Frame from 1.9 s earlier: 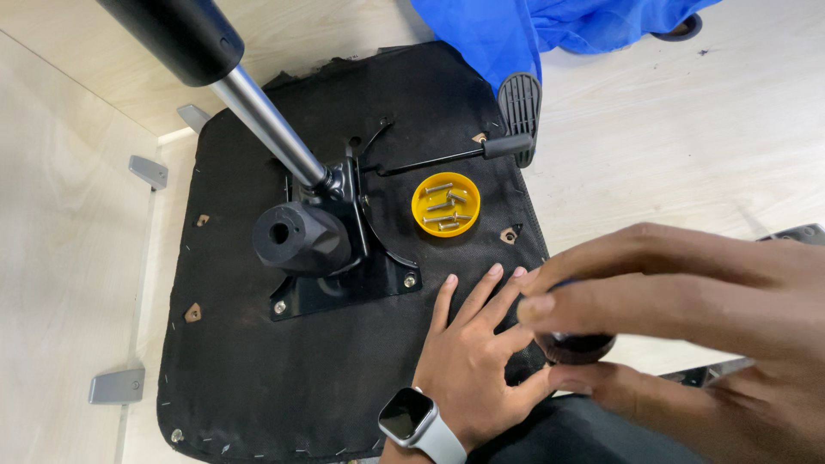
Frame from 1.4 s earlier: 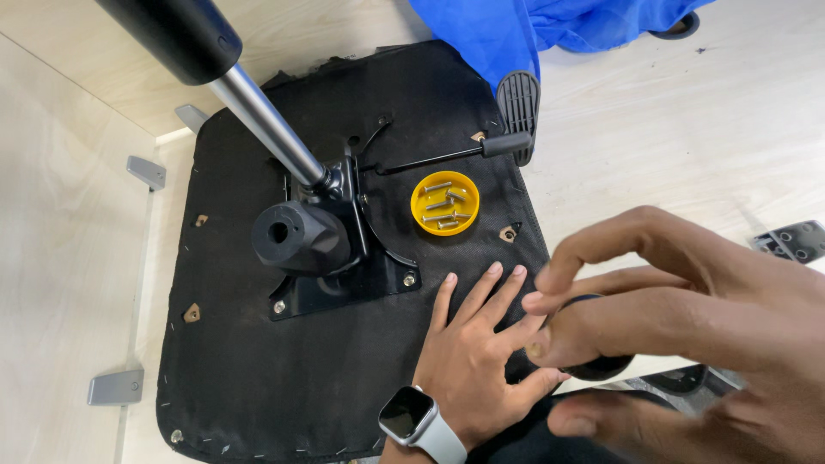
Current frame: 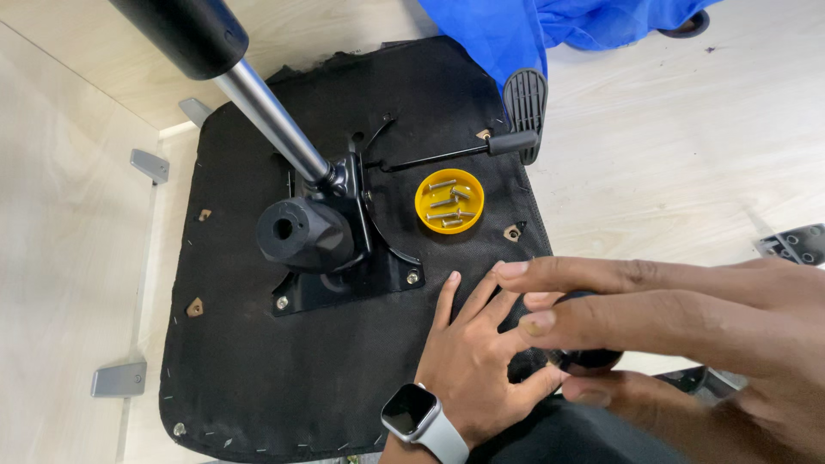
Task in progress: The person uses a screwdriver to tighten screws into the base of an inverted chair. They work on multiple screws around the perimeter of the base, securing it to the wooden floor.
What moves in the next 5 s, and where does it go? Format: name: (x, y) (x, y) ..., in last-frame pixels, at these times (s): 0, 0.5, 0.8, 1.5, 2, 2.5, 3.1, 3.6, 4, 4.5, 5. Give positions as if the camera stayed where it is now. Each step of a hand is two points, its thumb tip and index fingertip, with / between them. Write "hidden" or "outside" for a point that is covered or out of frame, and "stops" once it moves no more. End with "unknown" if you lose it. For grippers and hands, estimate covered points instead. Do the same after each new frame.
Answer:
black-handled screwdriver: (583, 340) (616, 362) (608, 390) (568, 333) (568, 382) (577, 338) (642, 354) (636, 381) (647, 357) (649, 398) (650, 374)
left hand: (558, 380)/(551, 323) (564, 379)/(547, 321) (555, 374)/(549, 322) (551, 370)/(545, 318) (550, 371)/(545, 306) (553, 375)/(540, 337) (568, 377)/(554, 312) (573, 370)/(552, 311) (570, 378)/(547, 317) (567, 375)/(552, 312) (569, 378)/(556, 308)
right hand: (584, 384)/(555, 313) (637, 402)/(605, 345) (583, 437)/(546, 360) (603, 426)/(529, 359) (593, 433)/(544, 358) (607, 414)/(569, 368) (590, 420)/(556, 359) (619, 432)/(567, 374) (617, 380)/(587, 323) (634, 432)/(586, 375) (641, 373)/(593, 354)

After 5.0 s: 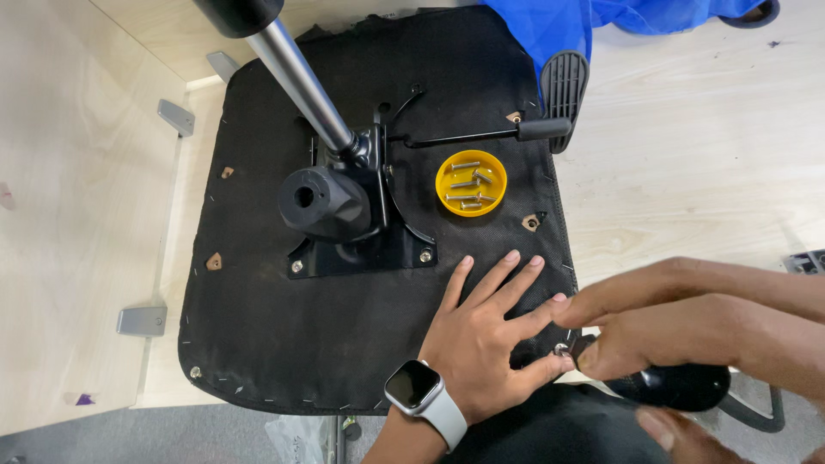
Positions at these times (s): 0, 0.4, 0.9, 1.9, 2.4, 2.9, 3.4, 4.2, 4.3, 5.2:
black-handled screwdriver: (651, 379) (653, 408) (666, 381) (656, 378) (636, 351) (626, 349) (619, 346) (616, 347) (615, 350) (637, 374)
right hand: (643, 377)/(596, 353) (602, 438)/(559, 374) (635, 402)/(591, 356) (644, 410)/(605, 354) (616, 412)/(601, 358) (619, 425)/(609, 366) (616, 427)/(601, 371) (605, 398)/(614, 357) (595, 419)/(603, 360) (637, 428)/(616, 361)

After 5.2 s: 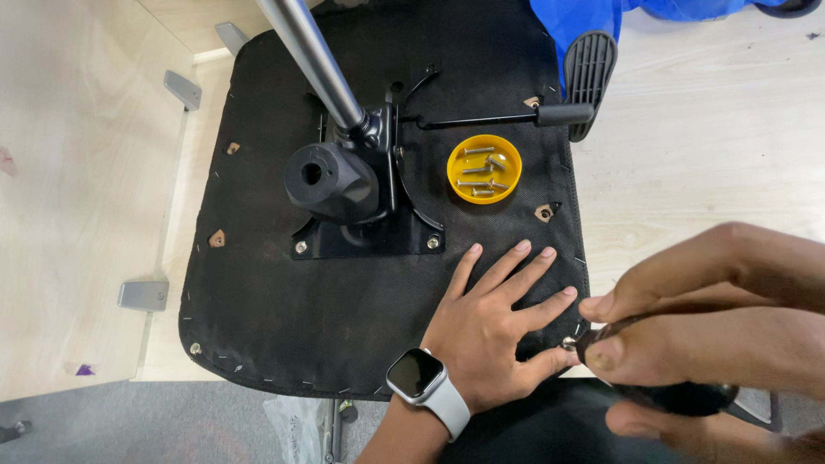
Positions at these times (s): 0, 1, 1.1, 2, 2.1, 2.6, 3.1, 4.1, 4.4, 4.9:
black-handled screwdriver: (655, 374) (669, 354) (680, 360) (674, 365) (673, 366) (683, 342) (669, 338) (670, 314) (680, 327) (672, 291)
right hand: (650, 429)/(633, 360) (583, 333)/(557, 299) (637, 404)/(619, 328) (667, 414)/(643, 324) (666, 427)/(636, 329) (656, 390)/(631, 325) (616, 379)/(593, 284) (644, 347)/(624, 264) (625, 390)/(620, 270) (677, 330)/(644, 231)

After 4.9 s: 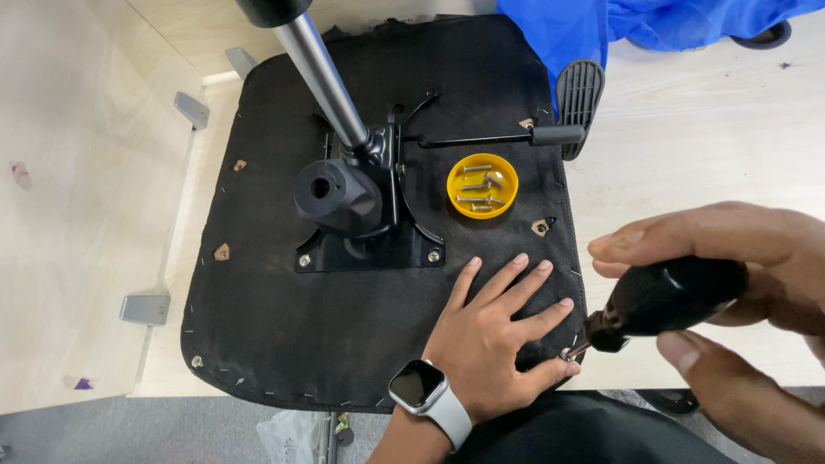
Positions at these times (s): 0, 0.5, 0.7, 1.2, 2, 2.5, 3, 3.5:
black-handled screwdriver: (660, 300) (649, 314) (655, 306) (651, 335) (612, 320) (609, 319) (570, 341) (576, 318)
left hand: (577, 377)/(569, 311) (577, 380)/(570, 313) (574, 377)/(570, 311) (575, 378)/(567, 313) (576, 378)/(568, 310) (570, 372)/(570, 311) (559, 372)/(564, 320) (571, 376)/(553, 327)
right hand: (666, 337)/(633, 243) (638, 362)/(624, 247) (663, 355)/(620, 259) (632, 381)/(622, 277) (596, 364)/(592, 272) (576, 362)/(598, 273) (565, 382)/(543, 322) (573, 375)/(559, 304)

